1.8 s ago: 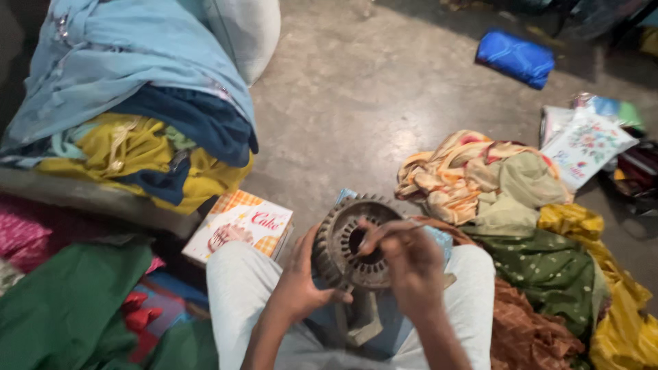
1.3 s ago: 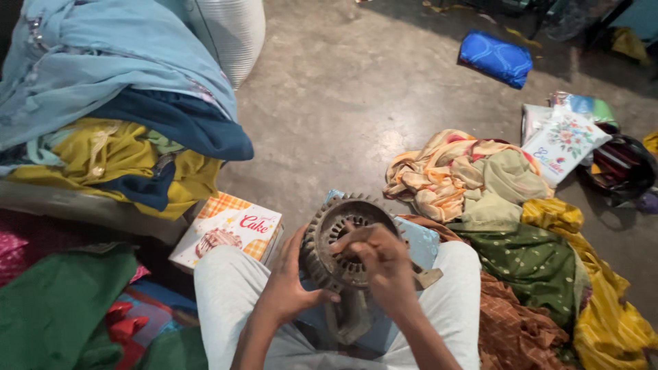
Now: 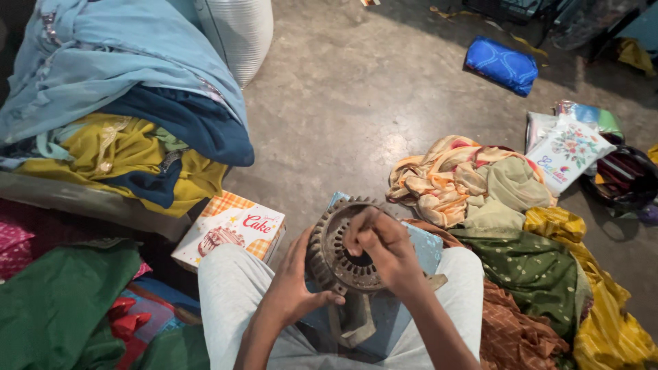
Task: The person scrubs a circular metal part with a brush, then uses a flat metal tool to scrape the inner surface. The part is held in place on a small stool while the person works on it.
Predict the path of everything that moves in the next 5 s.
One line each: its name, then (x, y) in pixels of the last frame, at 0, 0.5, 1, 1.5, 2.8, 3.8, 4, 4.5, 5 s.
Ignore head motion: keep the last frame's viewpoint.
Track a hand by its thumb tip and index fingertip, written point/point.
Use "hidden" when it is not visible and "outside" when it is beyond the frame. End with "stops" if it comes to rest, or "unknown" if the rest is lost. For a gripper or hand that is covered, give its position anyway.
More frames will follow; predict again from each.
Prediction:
flat metal file: (361, 232) (358, 222) (347, 233) (353, 226) (357, 232) (359, 238) (366, 230) stops
right hand: (357, 228)/(354, 239) (357, 224)/(353, 235) (350, 231)/(351, 242) (344, 232)/(347, 246) (353, 236)/(352, 231) (352, 238)/(353, 234) (357, 230)/(357, 228) (356, 237)/(355, 236) (351, 239)/(350, 233)

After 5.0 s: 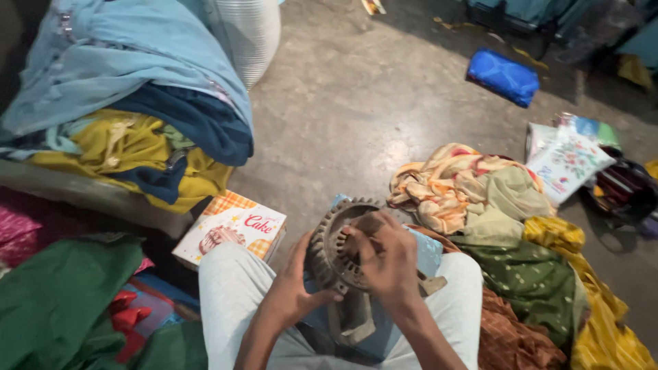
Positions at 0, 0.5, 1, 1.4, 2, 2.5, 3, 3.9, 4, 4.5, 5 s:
flat metal file: (363, 232) (365, 232) (365, 230) (365, 225) (356, 225) (349, 219) (374, 238) (361, 238) (367, 236) (361, 226) (361, 242)

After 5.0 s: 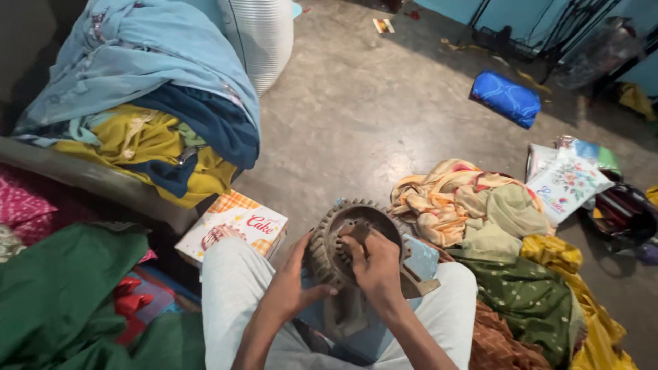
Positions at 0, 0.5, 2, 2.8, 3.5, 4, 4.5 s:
flat metal file: (357, 236) (355, 232) (349, 232) (428, 237) (393, 231) (346, 238) (368, 220)
left hand: (337, 292)/(309, 231) (337, 291)/(310, 230) (343, 296)/(314, 230) (371, 276)/(345, 246) (344, 277)/(321, 236) stops
right hand: (351, 235)/(347, 227) (351, 225)/(348, 219) (347, 236)/(349, 233) (423, 229)/(419, 223) (387, 229)/(383, 222) (350, 238)/(351, 235) (356, 222)/(356, 219)

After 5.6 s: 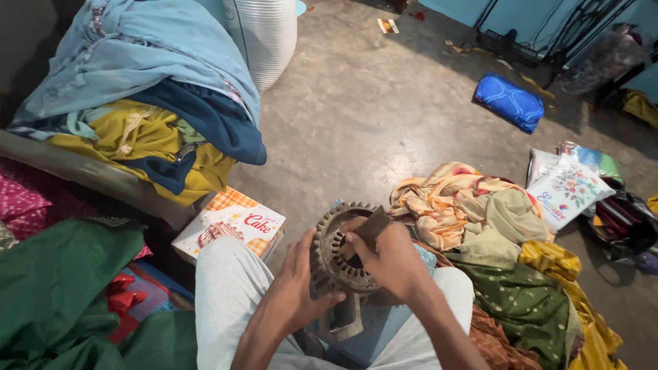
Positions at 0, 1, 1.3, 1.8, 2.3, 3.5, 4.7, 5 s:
flat metal file: (366, 231) (355, 242) (361, 238) (353, 244) (358, 240) (345, 241) (365, 234) (361, 241)
right hand: (351, 240)/(348, 236) (346, 240)/(348, 239) (352, 239)/(349, 234) (350, 240)/(349, 236) (350, 241)/(347, 234) (344, 243)/(338, 234) (344, 226)/(351, 254) (346, 222)/(349, 251)

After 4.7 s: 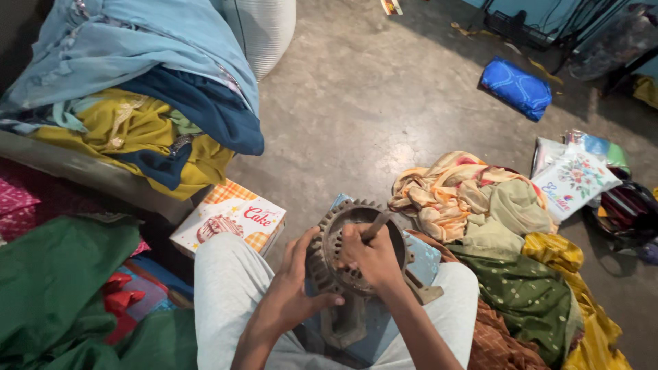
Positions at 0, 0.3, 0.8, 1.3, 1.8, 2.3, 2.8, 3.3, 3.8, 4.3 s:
flat metal file: (368, 234) (365, 242) (361, 237) (352, 244) (360, 243) (361, 237) (359, 246) (385, 233) (364, 235) (372, 228)
right hand: (346, 226)/(354, 255) (349, 222)/(351, 252) (346, 225)/(348, 249) (329, 234)/(332, 255) (337, 228)/(336, 250) (341, 226)/(351, 254) (339, 241)/(357, 264) (339, 233)/(353, 258) (343, 216)/(347, 240) (350, 218)/(356, 246)

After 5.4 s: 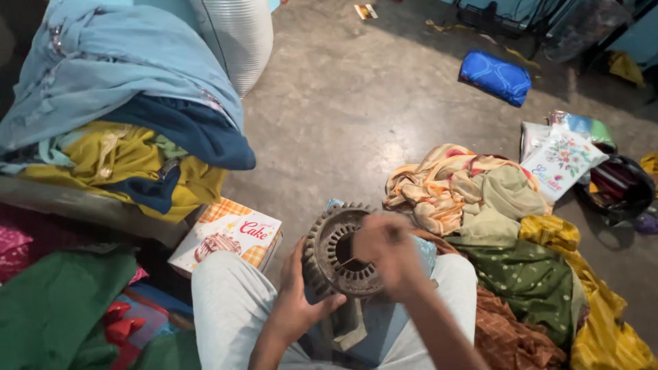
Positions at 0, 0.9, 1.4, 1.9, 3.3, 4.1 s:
flat metal file: (382, 239) (387, 249) (395, 232) (418, 248) (411, 261) (460, 247)
right hand: (365, 220)/(359, 234) (372, 228)/(384, 256) (381, 212)/(383, 240) (393, 218)/(400, 250) (394, 235)/(396, 262) (453, 216)/(449, 250)

